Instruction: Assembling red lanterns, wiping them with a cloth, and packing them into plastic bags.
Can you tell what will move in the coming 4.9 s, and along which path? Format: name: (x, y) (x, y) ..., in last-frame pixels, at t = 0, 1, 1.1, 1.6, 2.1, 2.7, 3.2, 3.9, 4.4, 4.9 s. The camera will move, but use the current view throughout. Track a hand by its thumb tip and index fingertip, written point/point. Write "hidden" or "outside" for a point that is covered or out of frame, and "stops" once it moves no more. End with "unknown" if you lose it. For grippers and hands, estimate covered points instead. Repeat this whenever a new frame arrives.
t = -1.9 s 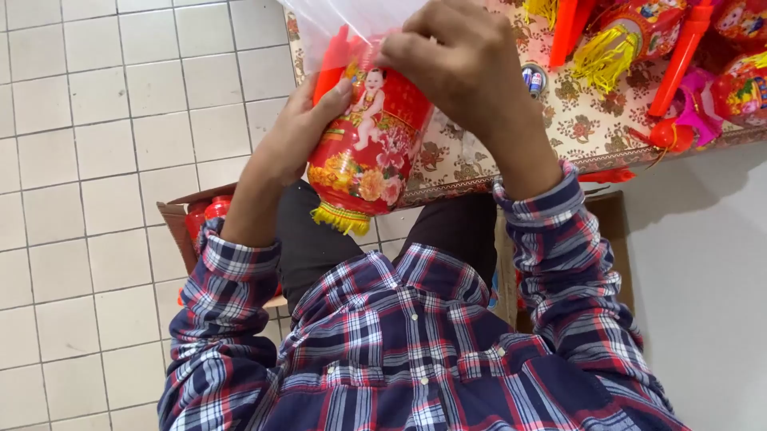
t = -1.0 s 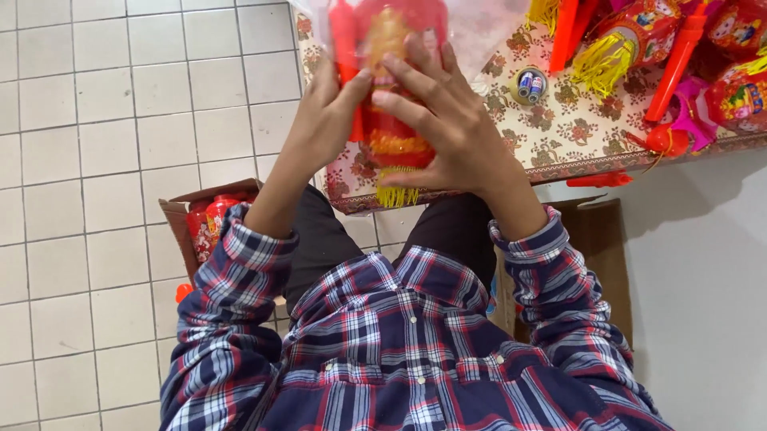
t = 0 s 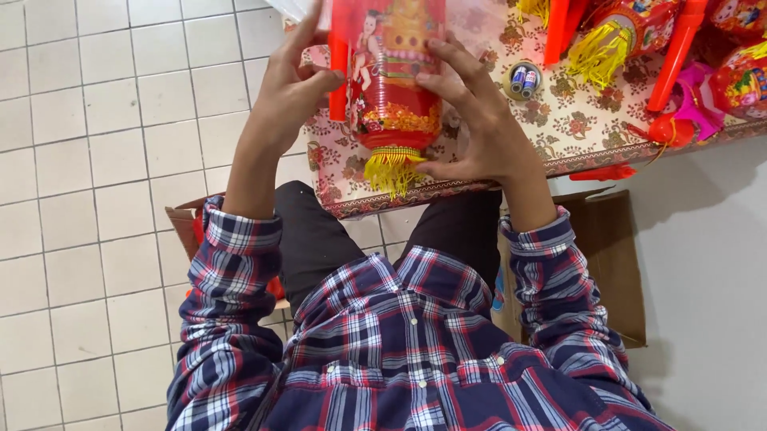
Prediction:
red lantern with yellow tassel: (395, 69) (419, 62) (436, 59) (424, 57) (435, 21) (434, 23) (447, 40) (394, 16) (395, 22) (363, 10)
clear plastic bag: (389, 18) (409, 22) (417, 19) (388, 12) (398, 29) (404, 47) (432, 59) (419, 59) (421, 54) (360, 37)
left hand: (337, 71)/outside (334, 28)/(332, 33) (355, 39)/(343, 14) (356, 43)/(351, 19) (415, 122)/(351, 10) (373, 78)/(362, 79) (378, 86)/(390, 36) (397, 113)/(395, 101) (333, 37)/(318, 40) (231, 3)/outside
right hand: (415, 162)/(422, 79) (422, 162)/(459, 59) (461, 102)/(492, 32) (442, 125)/(459, 42) (462, 53)/(548, 23) (449, 75)/(467, 39) (465, 85)/(508, 31) (417, 111)/(421, 89) (500, 96)/(552, 28) outside

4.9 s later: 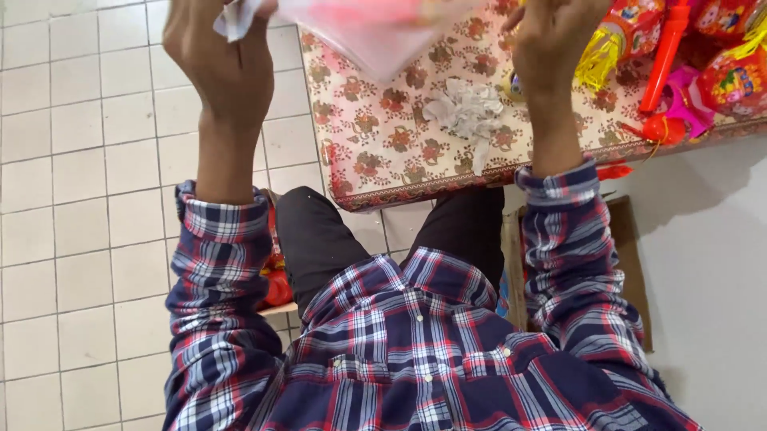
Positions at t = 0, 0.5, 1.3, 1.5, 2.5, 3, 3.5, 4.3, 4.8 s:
red lantern with yellow tassel: (378, 10) (389, 38) (414, 40) (416, 35) (400, 23) (382, 57) (406, 76) (474, 86) (488, 119)
clear plastic bag: (378, 26) (371, 31) (391, 38) (387, 35) (382, 30) (394, 69) (402, 94) (461, 101) (491, 129)
left hand: outside (239, 36)/outside (274, 8)/outside (271, 14)/(300, 16) (321, 54)/(310, 10) outside (314, 17)/outside (390, 99)/(371, 9) (459, 117)/(435, 76)
right hand: outside (499, 4)/(493, 15) outside/(505, 13) (523, 13)/(520, 10) outside/(488, 1) (466, 5)/(456, 0) (460, 56)/outside (540, 62)/(561, 29) unknown

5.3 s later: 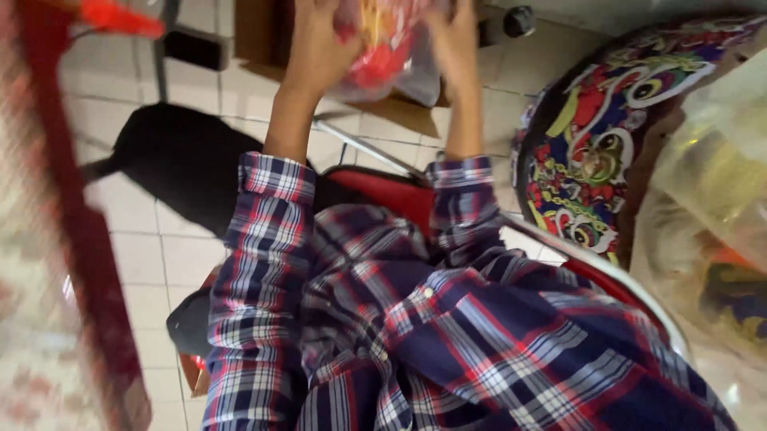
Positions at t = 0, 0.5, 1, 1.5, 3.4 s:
red lantern with yellow tassel: (381, 34) (403, 52) (399, 47) (400, 63) hidden
clear plastic bag: (386, 46) (406, 60) (399, 44) (400, 63) hidden
left hand: (363, 45)/outside (391, 75)/(377, 20) (377, 71)/(362, 43) (336, 41)/(332, 57) (22, 312)/outside
right hand: (424, 6)/outside (434, 37)/(460, 21) (422, 50)/(446, 22) outside (59, 166)/(24, 225)

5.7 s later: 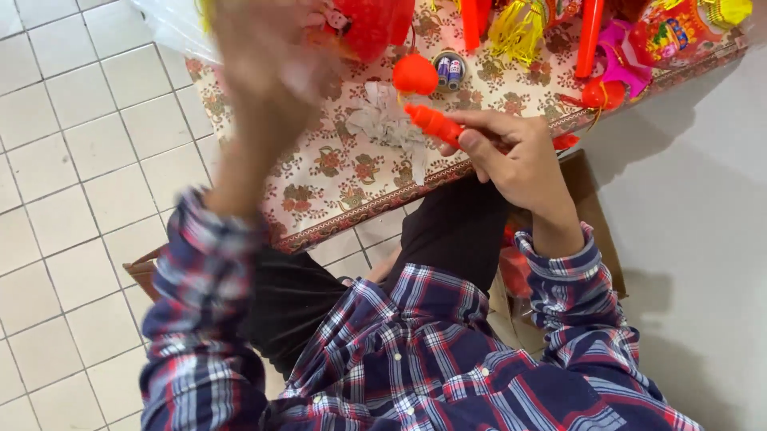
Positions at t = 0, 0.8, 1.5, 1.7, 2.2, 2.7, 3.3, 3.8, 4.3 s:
red tube lantern handle: (449, 129) (435, 153) (447, 150) (441, 141) (446, 141) (439, 139) (429, 128) (362, 122) (376, 118)
right hand: (463, 135)/(446, 118) (431, 163)/(428, 130) (422, 159)/(429, 131) (430, 146)/(421, 122) (428, 147)/(425, 123) (425, 147)/(427, 123) (427, 140)/(431, 121) (444, 90)/(453, 61) (454, 73)/(458, 58)

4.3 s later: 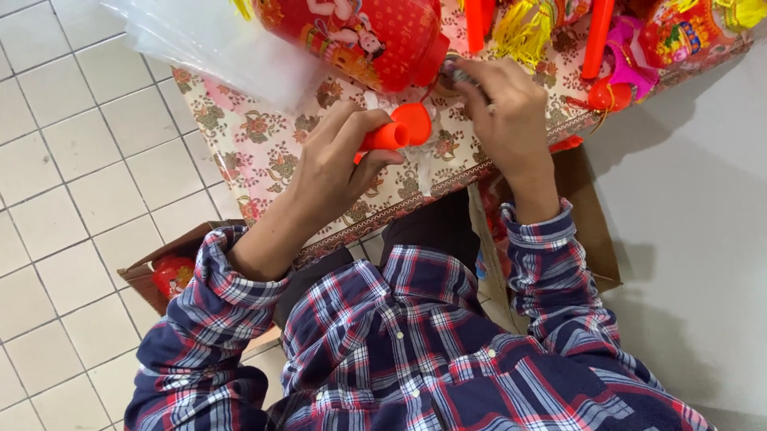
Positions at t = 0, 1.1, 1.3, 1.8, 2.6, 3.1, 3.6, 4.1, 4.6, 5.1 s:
red tube lantern handle: (381, 138) (386, 149) (390, 148) (376, 141) (372, 160) (376, 164) (315, 157) (356, 147) (371, 149) (369, 155)
blue and white battery: (455, 75) (430, 154) (426, 157) (416, 152) hidden hidden hidden hidden hidden hidden
blue and white battery: (467, 81) (437, 169) (437, 172) (423, 176) (399, 168) (391, 166) (326, 155) (370, 140) hidden hidden
left hand: (399, 157)/(385, 127) (407, 163)/(404, 130) (408, 159)/(403, 130) (396, 153)/(394, 124) (386, 175)/(382, 140) (393, 180)/(390, 144) (333, 164)/(330, 165) (367, 158)/(359, 135) (377, 156)/(377, 123) (386, 161)/(384, 131)
right hand: (458, 81)/(463, 65) (456, 159)/(444, 138) (450, 155)/(438, 141) (434, 165)/(431, 134) (395, 175)/(393, 143) (380, 184)/(397, 172) (407, 149)/(394, 142) (381, 137)/(367, 110) (402, 143)/(402, 128) (399, 159)/(400, 130)

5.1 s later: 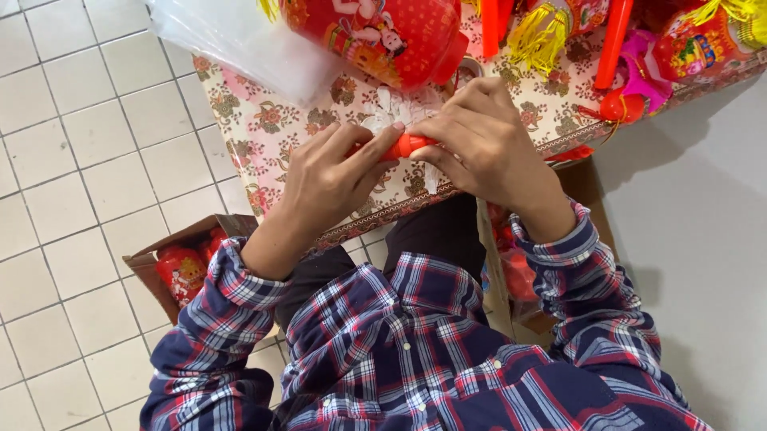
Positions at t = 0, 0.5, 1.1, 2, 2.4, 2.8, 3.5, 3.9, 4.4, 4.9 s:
red lantern with yellow tassel: (374, 31) (374, 31) (374, 31) (374, 31) (374, 31) (374, 31) (390, 33) (385, 35) (390, 53) (384, 62)
red tube lantern handle: (381, 148) (371, 140) (376, 146) (380, 141) (381, 143) (383, 139) (323, 105) (287, 93) (255, 89) (273, 102)
left hand: (397, 157)/(397, 125) (389, 148)/(388, 118) (393, 170)/(358, 145) (383, 152)/(370, 117) (386, 154)/(365, 130) (388, 149)/(375, 133) (325, 122)/(318, 92) (287, 122)/(286, 81) (269, 112)/(249, 65) (276, 128)/(287, 99)
right hand: (410, 154)/(413, 125) (412, 143)/(417, 116) (413, 146)/(419, 121) (427, 138)/(431, 117) (419, 145)/(427, 124) (423, 142)/(427, 124) (485, 31)/outside (401, 77)/outside (407, 80)/outside (413, 87)/outside

